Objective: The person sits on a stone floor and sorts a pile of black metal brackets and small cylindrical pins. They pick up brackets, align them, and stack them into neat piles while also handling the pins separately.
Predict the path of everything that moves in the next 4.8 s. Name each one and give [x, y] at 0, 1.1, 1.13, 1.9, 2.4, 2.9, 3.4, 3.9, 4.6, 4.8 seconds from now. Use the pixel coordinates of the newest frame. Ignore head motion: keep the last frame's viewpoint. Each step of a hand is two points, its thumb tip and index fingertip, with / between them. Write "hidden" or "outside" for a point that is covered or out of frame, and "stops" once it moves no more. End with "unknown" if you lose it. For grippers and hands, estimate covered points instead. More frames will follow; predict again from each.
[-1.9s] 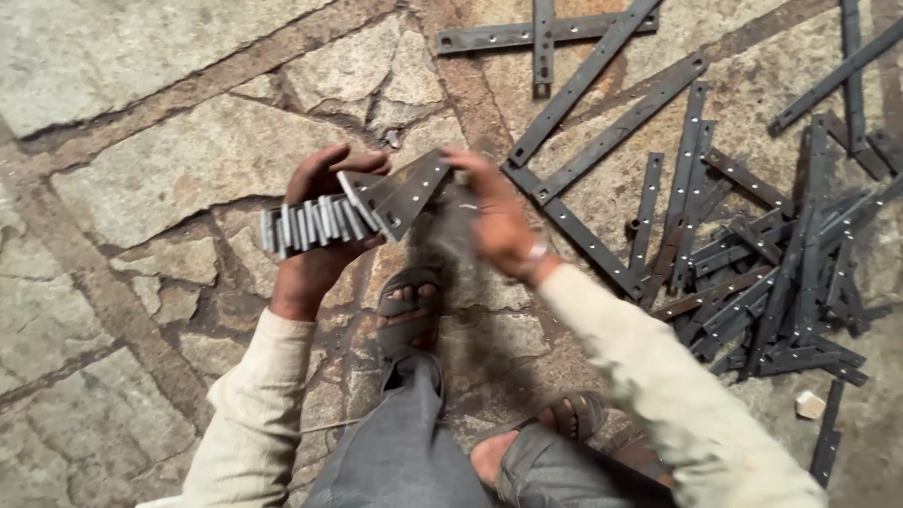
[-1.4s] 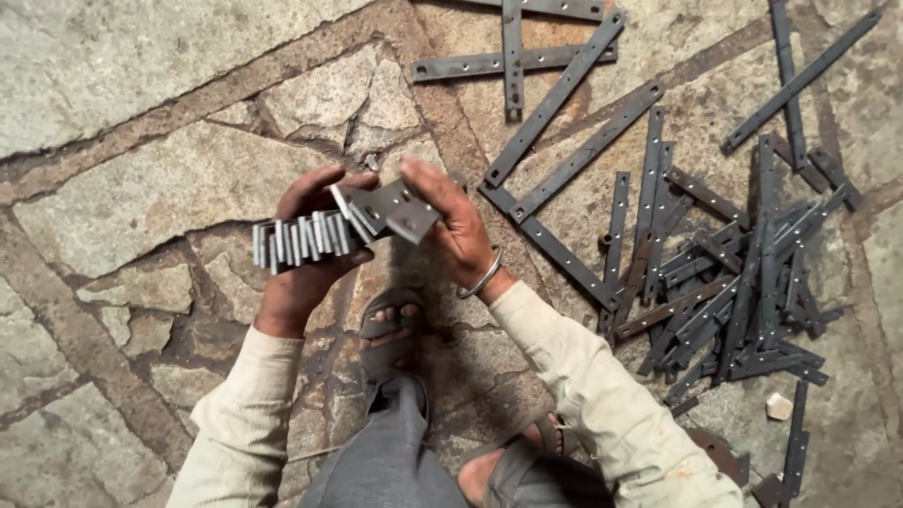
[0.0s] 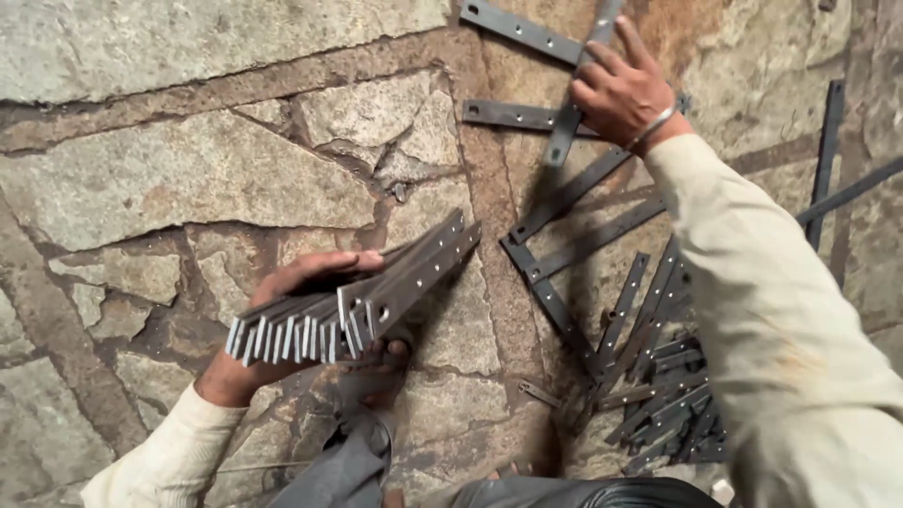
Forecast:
large stack of flat metal bars: [346, 303] [345, 319] [348, 320] [338, 318] [329, 315] [328, 313] [326, 310] [341, 311] [334, 309] [351, 311]
wide drilled metal bar: [583, 82] [556, 137] [557, 142] hidden hidden hidden hidden hidden hidden hidden
wide drilled metal bar: [557, 47] [553, 116] [556, 128] hidden hidden hidden hidden hidden hidden hidden
wide drilled metal bar: [578, 188] [578, 188] [578, 188] [603, 204] hidden hidden hidden hidden hidden hidden
wide drilled metal bar: [600, 237] [600, 237] [600, 237] [600, 237] [622, 233] [643, 237] [537, 259] [505, 268] [547, 298] [562, 313]
left hand: [358, 350]/[356, 260] [358, 363]/[348, 271] [359, 365]/[348, 270] [346, 361]/[334, 274] [342, 352]/[327, 267] [343, 349]/[325, 264] [344, 345]/[321, 265] [352, 350]/[333, 265] [352, 341]/[317, 268] [374, 347]/[341, 273]
right hand: [583, 86]/[588, 84] [524, 150]/[520, 104] [521, 152]/[518, 105] [574, 234]/[560, 209] [590, 261]/[570, 230] [595, 262]/[587, 253] [539, 293]/[559, 253] [506, 303]/[532, 272] [524, 320]/[557, 276] [523, 329]/[554, 275]

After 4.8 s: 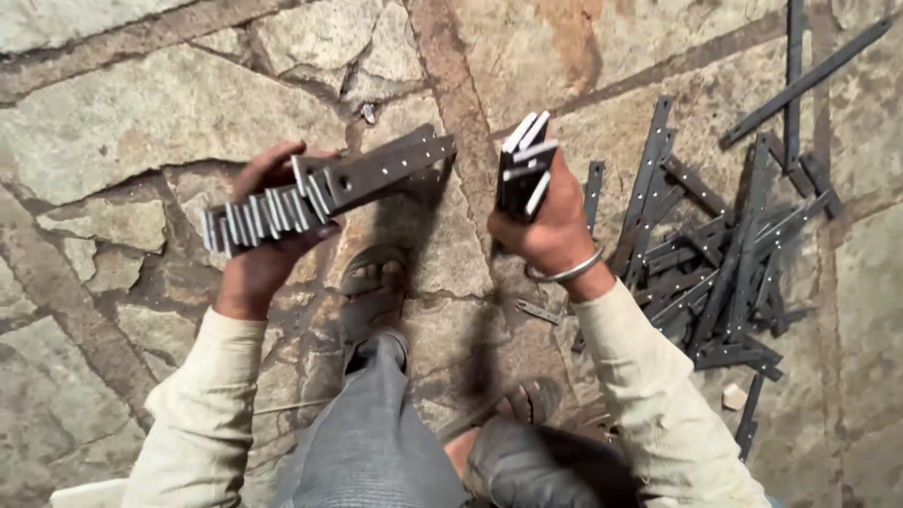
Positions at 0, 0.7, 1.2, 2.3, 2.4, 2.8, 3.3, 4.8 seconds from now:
large stack of flat metal bars: [317, 190] [382, 191] [389, 178] [411, 194] [413, 217] [461, 204] [477, 203] hidden
left hand: [347, 230]/[301, 149] [434, 231]/[423, 142] [441, 221]/[438, 140] [455, 233]/[452, 161] [456, 252]/[451, 184] [456, 252]/[451, 174] [464, 246]/[457, 178] unknown
right hand: [495, 211]/[518, 150] [424, 210]/[476, 126] [423, 204]/[484, 123] [437, 210]/[478, 152] [442, 222]/[481, 166] [490, 187]/[475, 158] [453, 234]/[460, 191] unknown

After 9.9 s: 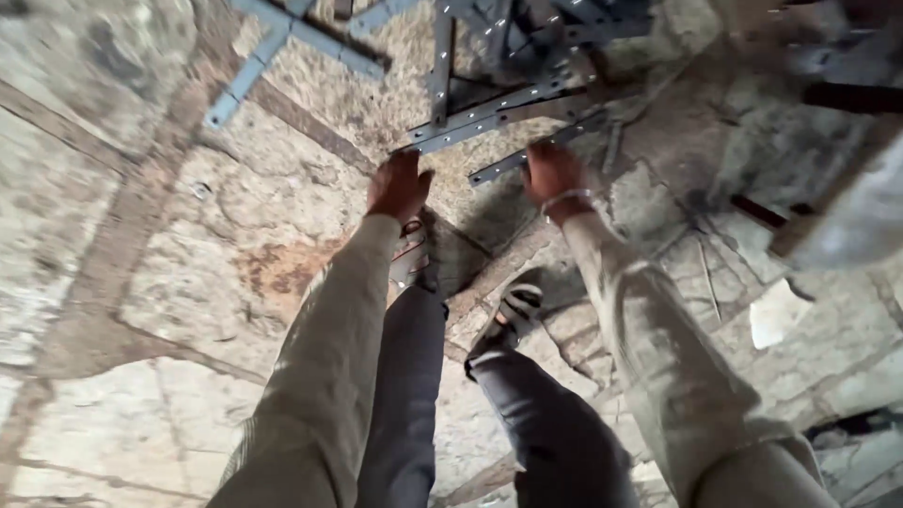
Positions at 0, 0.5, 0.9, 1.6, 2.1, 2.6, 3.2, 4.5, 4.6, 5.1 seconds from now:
bundle of narrow black bars: [487, 117] [474, 125] [465, 146] [376, 164] [317, 212] [290, 198] [332, 201] [354, 194] [350, 190] [377, 181]
narrow rusty drilled bar: [564, 107] hidden hidden hidden [480, 147] [502, 149] hidden hidden hidden hidden
narrow black drilled bar: [536, 150] [536, 150] [536, 150] [536, 150] [536, 150] [536, 150] [527, 156] [373, 168] hidden hidden
left hand: [434, 173]/[422, 154] [415, 188]/[413, 180] [411, 209]/[420, 211] [387, 154]/[386, 159] [335, 182]/[319, 189] [315, 179]/[307, 179] [358, 197]/[362, 184] [382, 212]/[341, 169] [379, 200]/[345, 171] [390, 203]/[363, 191]
right hand: [527, 174]/[532, 152] [500, 119]/[489, 101] [470, 154]/[455, 140] [409, 181]/[397, 158] [509, 168]/[508, 131] [521, 161]/[519, 146] [520, 170]/[512, 156] [373, 187]/[362, 184] [373, 193]/[355, 181] [379, 170]/[375, 160]

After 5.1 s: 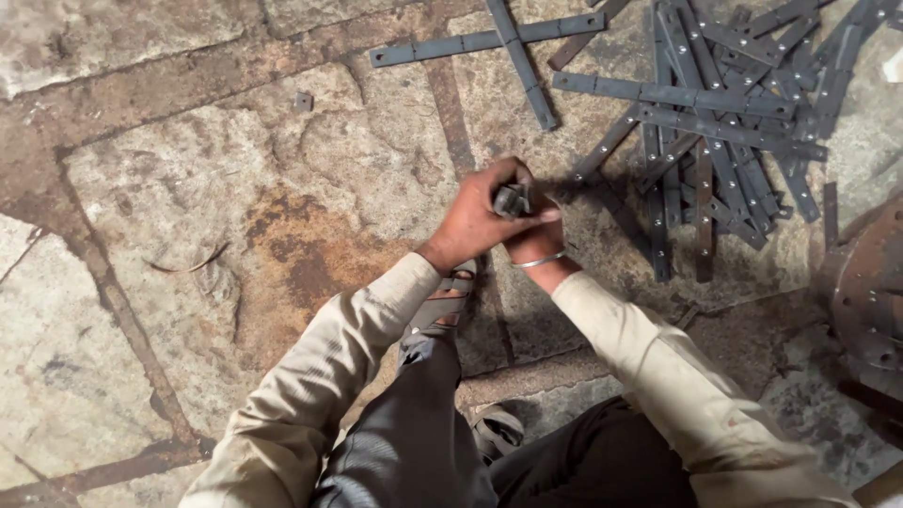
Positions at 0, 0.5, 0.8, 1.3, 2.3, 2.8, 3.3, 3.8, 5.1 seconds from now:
bundle of narrow black bars: [511, 200] [494, 185] [484, 186] [471, 183] [498, 183] [498, 181] [508, 178] [493, 172] [469, 162]
narrow dark drilled bar: [604, 147] [604, 147] [614, 146] [586, 154] hidden hidden hidden hidden hidden
notched black bar: [674, 96] [674, 96] [674, 96] [674, 96] [668, 101] [633, 118] [551, 165] [530, 279] [530, 279]
left hand: [546, 216]/[523, 189] [530, 196]/[513, 192] [525, 195]/[506, 190] [517, 207]/[511, 167] [531, 190]/[517, 177] [528, 190]/[512, 177] [528, 194]/[523, 152] [514, 186]/[515, 162] [499, 172]/[493, 155]
right hand: [491, 203]/[491, 193] [609, 193]/[603, 166] [582, 190]/[574, 179] [563, 167]/[571, 146] [610, 129]/[643, 81] [604, 105]/[607, 103] [516, 169]/[506, 153] [542, 217]/[553, 223] [580, 319]/[588, 290]

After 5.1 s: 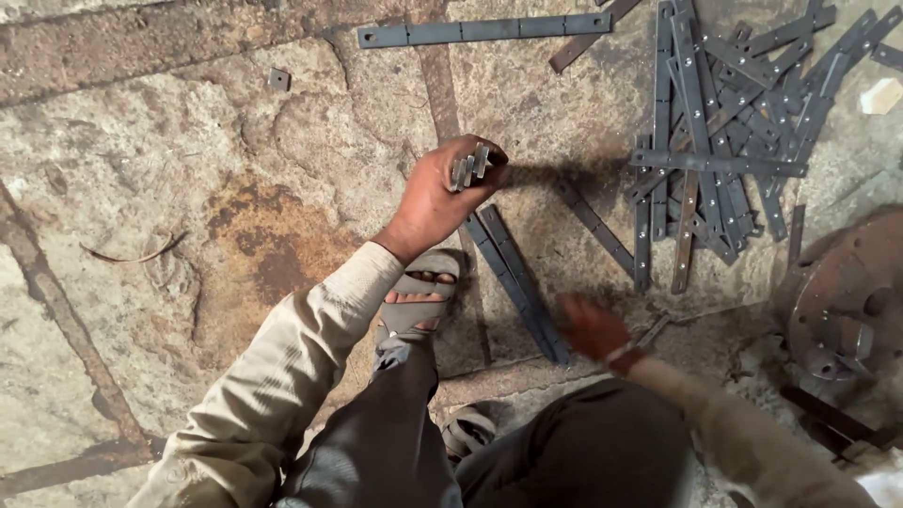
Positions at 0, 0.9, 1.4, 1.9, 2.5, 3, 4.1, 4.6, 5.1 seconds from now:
bundle of narrow black bars: [473, 167] [462, 173] [502, 127] [523, 129] [512, 140] [518, 135] [494, 143] stops
notched black bar: [484, 30] [538, 203] [571, 273] [571, 273] [571, 273] [571, 273] hidden hidden hidden
notched black bar: [717, 164] [717, 164] [717, 164] [714, 200] [547, 280] [547, 280] hidden hidden hidden
long black bar: hidden hidden hidden hidden [717, 133] [623, 205] [539, 274] stops
long black bar: hidden hidden hidden hidden hidden hidden [589, 221] [518, 287] [518, 287]
long black bar: [662, 92] [662, 92] [662, 92] [662, 92] [662, 92] [662, 92] [662, 92] [661, 140] [587, 230]
left hand: [504, 180]/[498, 161] [490, 182]/[491, 163] [546, 141]/[527, 138] [561, 151]/[537, 139] [554, 154]/[535, 147] [556, 155]/[537, 145] [537, 156]/[519, 149] stops
right hand: [561, 320]/[570, 291] [561, 247]/[566, 232] [647, 194]/[671, 168] [638, 207]/[652, 182] [603, 187]/[639, 184] [579, 245]/[580, 235] [588, 260]/[594, 260] [636, 198]/[666, 185] [581, 299]/[596, 279]

